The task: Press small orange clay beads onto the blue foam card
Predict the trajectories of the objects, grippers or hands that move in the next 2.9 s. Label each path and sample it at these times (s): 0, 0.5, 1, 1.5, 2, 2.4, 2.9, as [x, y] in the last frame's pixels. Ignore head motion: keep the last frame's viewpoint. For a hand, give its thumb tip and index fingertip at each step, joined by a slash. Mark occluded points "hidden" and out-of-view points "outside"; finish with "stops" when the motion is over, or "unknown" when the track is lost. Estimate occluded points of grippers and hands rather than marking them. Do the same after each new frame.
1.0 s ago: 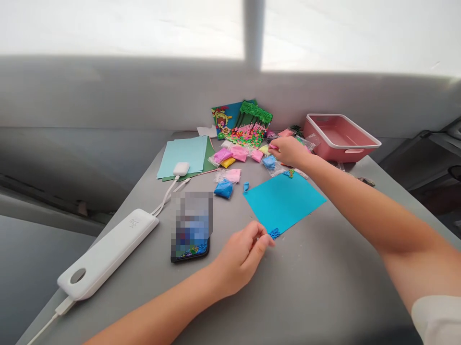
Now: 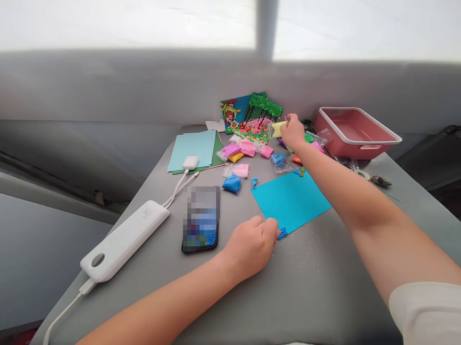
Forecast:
blue foam card: [290, 201] [290, 201] [296, 213] [292, 222] [283, 221] [276, 219] [276, 222]
bag of pale yellow clay: [278, 128] [308, 148] [355, 208] [358, 219] stops
right hand: [278, 126]/[283, 122] [304, 135]/[306, 135] [332, 185]/[331, 185] unknown

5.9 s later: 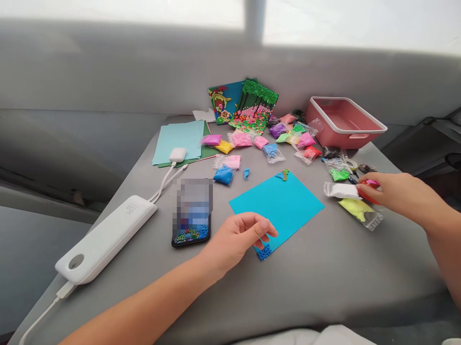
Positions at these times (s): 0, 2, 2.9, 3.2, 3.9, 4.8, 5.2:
blue foam card: [277, 210] [277, 210] [285, 216] [285, 219] [278, 229] stops
bag of white clay: [343, 191] hidden [358, 195] stops
bag of orange clay: [369, 195] hidden [386, 206] stops
pink sculpting tool: [372, 183] [366, 179] [321, 217] [321, 194] [337, 228] [314, 229] [301, 266]
right hand: [360, 186]/[365, 190] [337, 174]/[327, 181] [308, 228]/[299, 206] [310, 202]/[310, 191] [280, 254]/[273, 252] [298, 215]/[290, 218] [278, 248]/[273, 248]

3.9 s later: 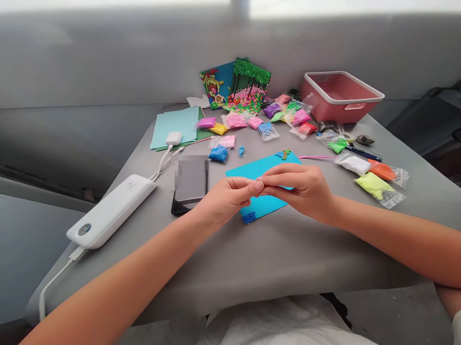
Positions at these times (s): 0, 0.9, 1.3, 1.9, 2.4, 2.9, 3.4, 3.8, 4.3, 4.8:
pink sculpting tool: [316, 158] [301, 179] [286, 206] [285, 202] [291, 199] [295, 188] [323, 168] [290, 192] [279, 211] [278, 208]
lump of orange clay: hidden [245, 191] [246, 195] hidden hidden [252, 183] [251, 189] [250, 184] [247, 185] [247, 186]
left hand: [270, 184]/[266, 196] [268, 188]/[264, 189] [270, 196]/[262, 186] [266, 194]/[258, 177] [266, 193]/[262, 183] [257, 184]/[256, 178] [251, 179]/[256, 183] [250, 178]/[254, 178] [257, 186]/[255, 184] [256, 187]/[255, 186]
right hand: [263, 191]/[256, 190] [287, 169]/[278, 172] [267, 199]/[261, 197] [269, 193]/[262, 194] [270, 192]/[267, 196] [269, 189]/[274, 189] [287, 167]/[285, 171] [271, 198]/[272, 199] [269, 208]/[261, 211] [269, 207]/[265, 210]

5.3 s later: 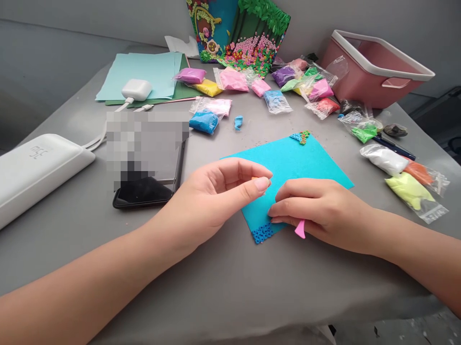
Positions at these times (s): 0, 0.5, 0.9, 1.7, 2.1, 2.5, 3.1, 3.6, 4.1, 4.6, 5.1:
pink sculpting tool: [301, 226] [340, 215] [313, 225] [310, 226] [342, 220] [383, 244] [395, 252] [397, 239] [383, 236] [361, 223] [322, 227]
lump of orange clay: [255, 178] [256, 179] hidden hidden [266, 184] [280, 194] [283, 204] [287, 202] [288, 205] [264, 177] hidden
left hand: [279, 182]/[274, 182] [283, 184]/[272, 179] [284, 182]/[272, 182] [282, 190]/[275, 189] [281, 187]/[276, 180] [288, 193]/[284, 180] [296, 207]/[292, 186] [293, 201]/[295, 190] [295, 205]/[308, 198] [267, 164]/[278, 177] [264, 169]/[260, 173]
right hand: [282, 215]/[272, 219] [289, 203]/[287, 212] [281, 215]/[276, 218] [286, 215]/[272, 217] [298, 201]/[294, 212] [300, 200]/[284, 207] [301, 208]/[291, 213] [304, 199]/[293, 205] [306, 199]/[303, 205] [294, 202]/[300, 210] [279, 219]/[278, 222]

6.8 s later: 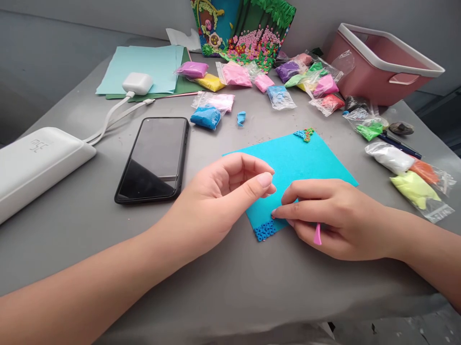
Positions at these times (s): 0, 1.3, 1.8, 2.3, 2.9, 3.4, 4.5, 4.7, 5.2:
pink sculpting tool: [318, 232] [316, 194] [316, 197] [329, 167] [363, 212] [360, 210] [345, 201] [338, 204] [325, 214]
lump of orange clay: hidden hidden hidden hidden [286, 203] [291, 201] [265, 179] [262, 176] [261, 175]
left hand: [278, 174]/[276, 181] [272, 186]/[275, 186] [278, 190]/[279, 189] [280, 190]/[277, 185] [298, 206]/[291, 181] [296, 205]/[288, 178] [282, 183]/[281, 173] [281, 181]/[278, 171] [284, 177]/[270, 172]
right hand: [296, 222]/[274, 223] [300, 204]/[298, 216] [300, 208]/[298, 218] [332, 155]/[331, 169] [298, 200]/[287, 208] [299, 204]/[291, 205] [296, 193]/[296, 206] [290, 197]/[285, 201] [284, 212]/[285, 215]

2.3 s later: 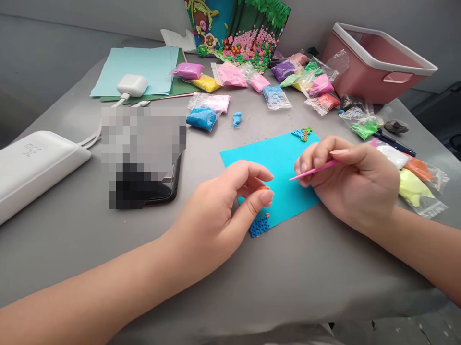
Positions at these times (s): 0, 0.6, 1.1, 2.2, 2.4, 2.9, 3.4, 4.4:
pink sculpting tool: [321, 168] [351, 212] [348, 210] [335, 202] [330, 204] [318, 214] [309, 223] [312, 226]
lump of orange clay: hidden [278, 204] [282, 202] [258, 180] [255, 177] [253, 176] [254, 177] [258, 183]
left hand: [272, 191]/[270, 186] [289, 207]/[283, 182] [288, 206]/[280, 179] [275, 184]/[274, 174] [273, 182]/[270, 172] [275, 178]/[263, 173] [274, 181]/[263, 176] [273, 185]/[267, 179]
right hand: [323, 155]/[323, 170] [290, 201]/[279, 209] [290, 205]/[282, 206] [288, 194]/[288, 206] [283, 198]/[278, 202] [278, 213]/[279, 215] [280, 216]/[265, 215] [289, 220]/[270, 221]

